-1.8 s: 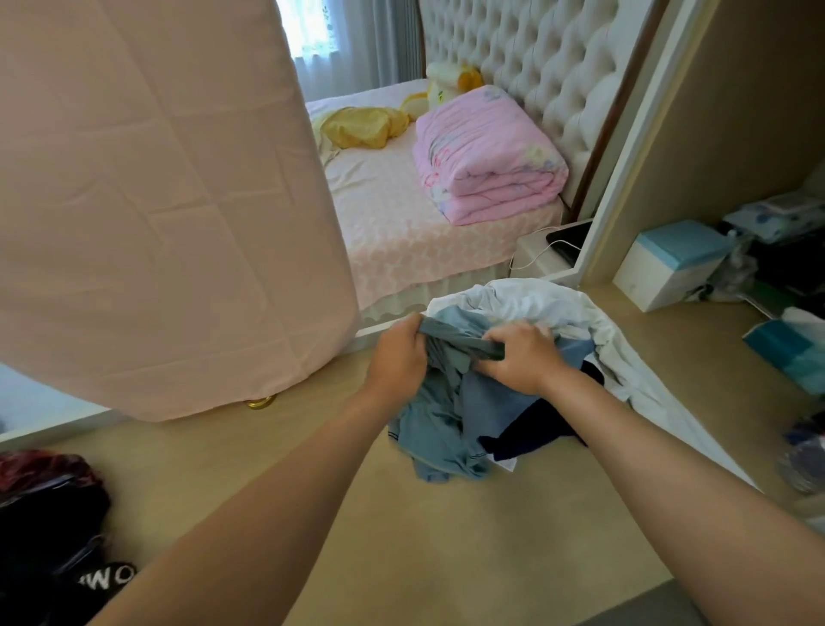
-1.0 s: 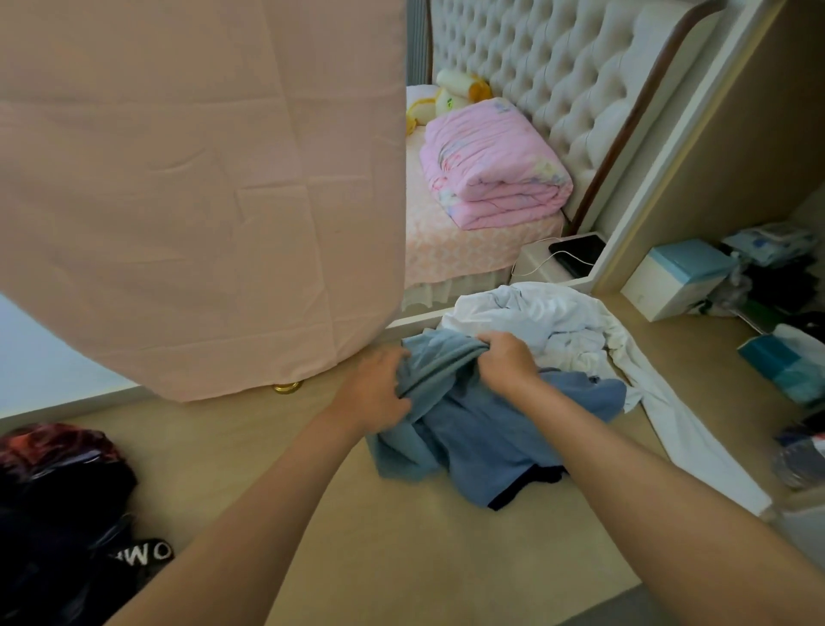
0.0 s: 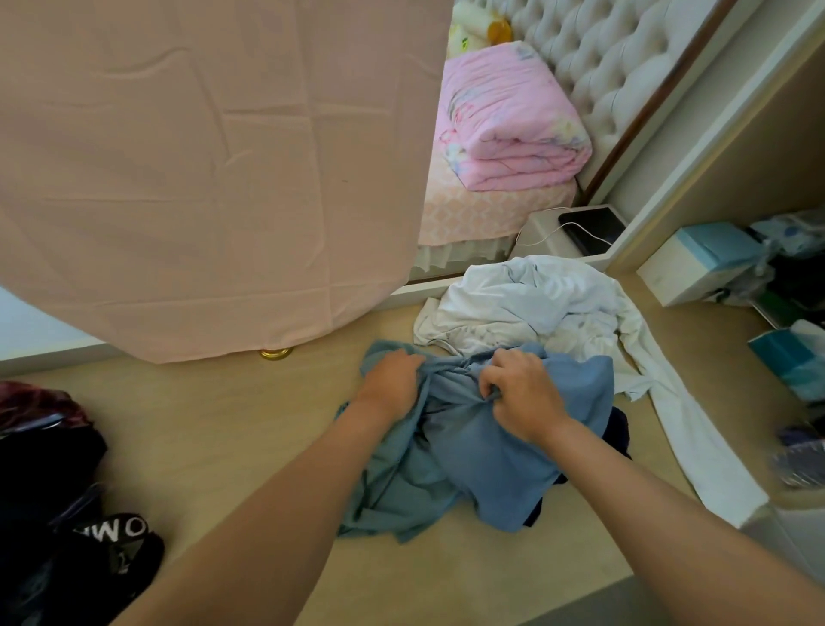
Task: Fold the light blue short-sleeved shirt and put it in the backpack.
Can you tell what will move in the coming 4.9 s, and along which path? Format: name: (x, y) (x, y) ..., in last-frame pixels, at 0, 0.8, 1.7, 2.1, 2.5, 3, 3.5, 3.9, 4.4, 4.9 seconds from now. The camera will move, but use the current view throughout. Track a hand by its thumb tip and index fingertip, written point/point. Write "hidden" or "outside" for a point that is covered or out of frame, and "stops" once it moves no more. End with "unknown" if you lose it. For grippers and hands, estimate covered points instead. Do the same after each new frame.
pale teal short-sleeved polo shirt: (397, 458) (355, 465) (265, 449) (276, 473) (261, 516) (278, 538) (265, 561) (206, 572) outside hidden
slate blue shirt with striped cuffs: (516, 432) (507, 406) (513, 388) stops
left hand: (415, 374)/(418, 357) (406, 450)/(398, 415) (347, 428)/(344, 393) (287, 452)/(283, 421) (243, 527)/(227, 550) (313, 544)/(318, 528) (246, 469)/(237, 360) (100, 456)/(76, 475) unknown
right hand: (508, 397)/(491, 397) (447, 405)/(433, 396) (424, 411)/(406, 375) (418, 397)/(412, 378) (359, 444)/(350, 425) (335, 443)/(379, 415) (285, 444)/(247, 424) (173, 440)/(174, 418) unknown

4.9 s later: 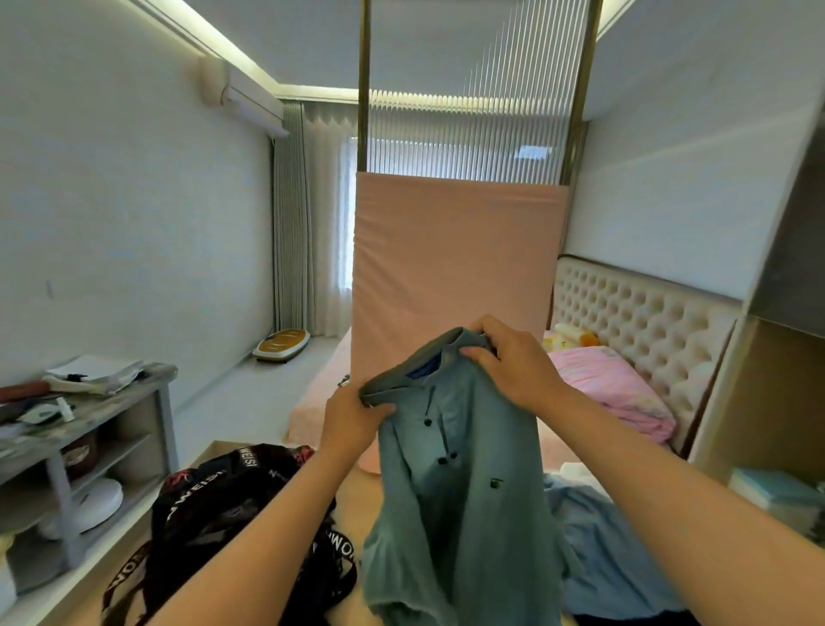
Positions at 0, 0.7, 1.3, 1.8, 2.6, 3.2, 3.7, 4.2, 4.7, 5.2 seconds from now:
pale teal short-sleeved polo shirt: (458, 497) (447, 476) (444, 520) (434, 534) (437, 575) (444, 576) (421, 571) (424, 562) (419, 549) (434, 572)
left hand: (393, 402)/(386, 387) (389, 336)/(393, 332) (381, 389)/(383, 399) (384, 447)/(384, 450) (454, 543)/(446, 520) (384, 544)/(371, 531) (323, 516)/(328, 502) (373, 571)/(349, 544) (363, 497)/(363, 507) (390, 539)/(390, 520)
right hand: (463, 347)/(467, 343) (514, 353)/(513, 361) (502, 405)/(516, 415) (471, 448)/(490, 459) (483, 510)/(484, 512) (431, 543)/(420, 516) (405, 551)/(404, 522) (353, 533)/(367, 534) (355, 491)/(355, 510) (415, 529)/(416, 511)

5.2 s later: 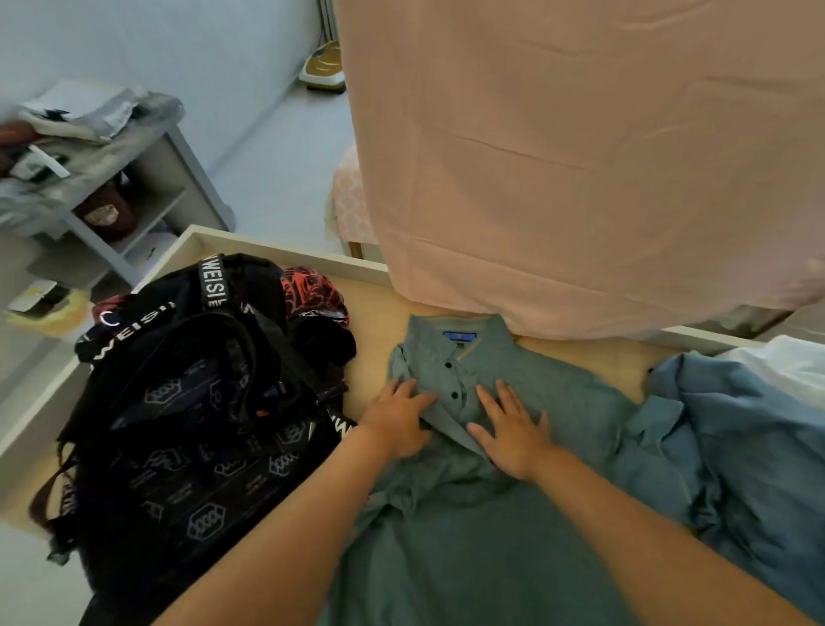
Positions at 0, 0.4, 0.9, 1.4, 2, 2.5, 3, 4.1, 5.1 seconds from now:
pale teal short-sleeved polo shirt: (490, 490) (508, 490) (486, 511) (503, 501) (489, 499) (486, 502) (478, 484) (478, 485) (502, 488)
left hand: (428, 431)/(432, 393) (427, 432)/(420, 403) (359, 446)/(375, 418) (414, 372)/(413, 384) (383, 484)/(393, 456) (375, 479)/(362, 485) (374, 367)/(367, 362) (560, 444)/(577, 419) (589, 409)/(567, 400)
right hand: (469, 423)/(476, 386) (489, 397)/(498, 380) (444, 447)/(456, 415) (449, 436)/(460, 429) (430, 423)/(451, 415) (430, 431)/(460, 390) (428, 387)/(431, 387) (662, 431)/(655, 406) (570, 442)/(570, 440)

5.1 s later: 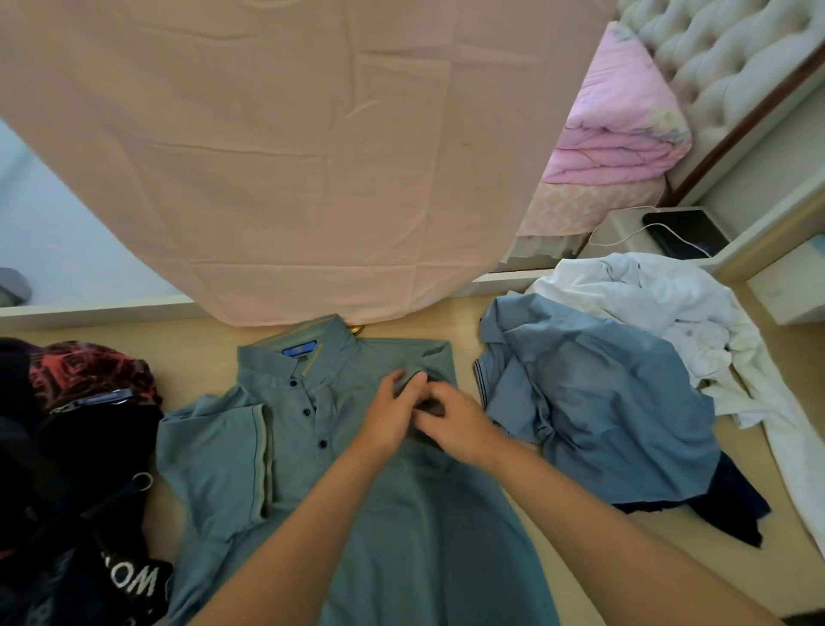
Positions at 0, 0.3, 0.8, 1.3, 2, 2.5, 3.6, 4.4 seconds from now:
pale teal short-sleeved polo shirt: (361, 484) (364, 492) (364, 488) (360, 485) (363, 470) (364, 486) (345, 560) (339, 469)
left hand: (423, 376)/(409, 374) (396, 419)/(374, 381) (368, 416)/(381, 415) (388, 401)/(373, 369) (325, 405)/(297, 373) (268, 418)/(260, 394) outside (240, 509)/(257, 451)
right hand: (410, 415)/(408, 414) (452, 445)/(449, 433) (449, 472)/(422, 450) (438, 442)/(428, 436) (394, 414)/(388, 375) (387, 404)/(383, 367) outside (399, 469)/(396, 421)

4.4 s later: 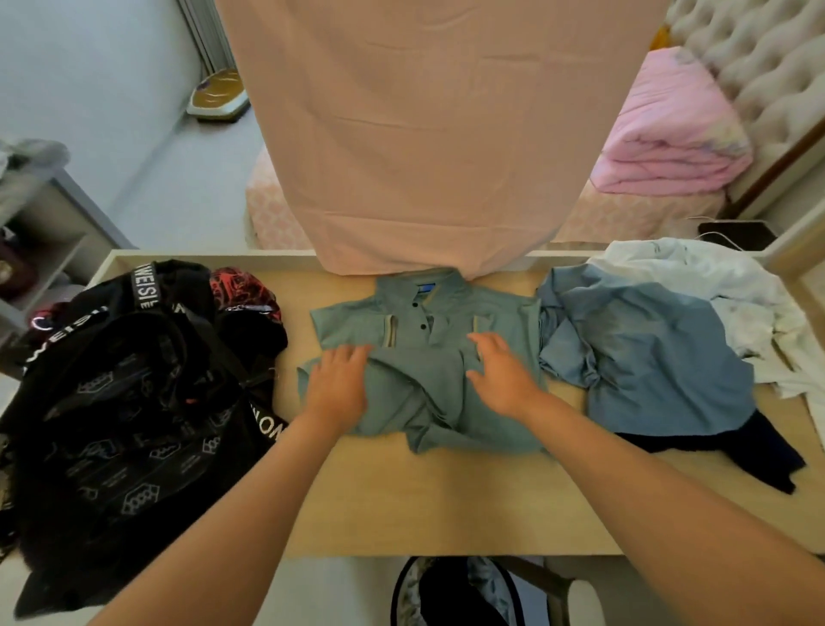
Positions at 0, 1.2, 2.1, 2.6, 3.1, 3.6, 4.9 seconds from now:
pale teal short-sleeved polo shirt: (425, 368) (419, 400) (426, 381) (429, 390) (436, 390) (442, 400) (427, 401)
left hand: (353, 385)/(366, 348) (379, 460)/(379, 446) (386, 380)/(375, 351) (424, 438)/(422, 415) (327, 474)/(321, 476) (351, 440)/(347, 430) (312, 502)/(309, 498)
right hand: (471, 372)/(470, 339) (502, 391)/(503, 389) (518, 356)/(529, 325) (557, 412)/(541, 376) (442, 479)/(417, 445) (404, 434)/(394, 418) (345, 501)/(346, 490)

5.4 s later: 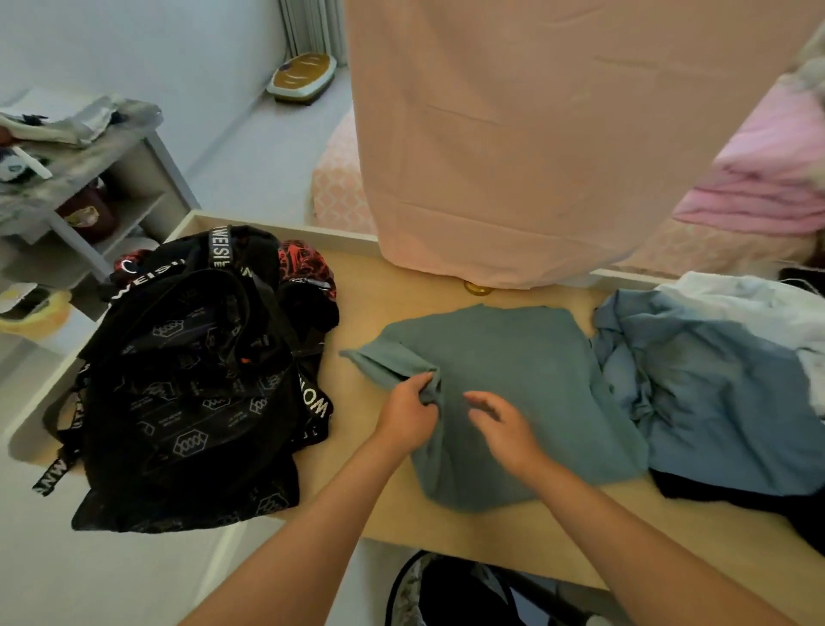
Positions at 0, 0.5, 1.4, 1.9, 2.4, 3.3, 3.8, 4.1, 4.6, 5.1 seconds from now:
pale teal short-sleeved polo shirt: (503, 398) (520, 401) (515, 401) (504, 399) (479, 395) (476, 408) (478, 411) (481, 414) (475, 421) (462, 448)
left hand: (427, 405)/(441, 377) (472, 438)/(476, 408) (397, 355)/(401, 362) (408, 388)/(401, 368) (377, 436)/(369, 441) (423, 427)/(446, 409) (457, 382)/(468, 362) (467, 379)/(474, 356) (470, 348)/(483, 326) (434, 427)/(448, 407)
right hand: (469, 414)/(461, 398) (514, 435)/(531, 405) (495, 405)/(502, 405) (505, 441)/(528, 441) (531, 436)/(566, 422) (529, 473)/(520, 429) (567, 404)/(559, 387) (567, 381)/(575, 349) (555, 370)/(543, 366) (566, 445)/(526, 399)

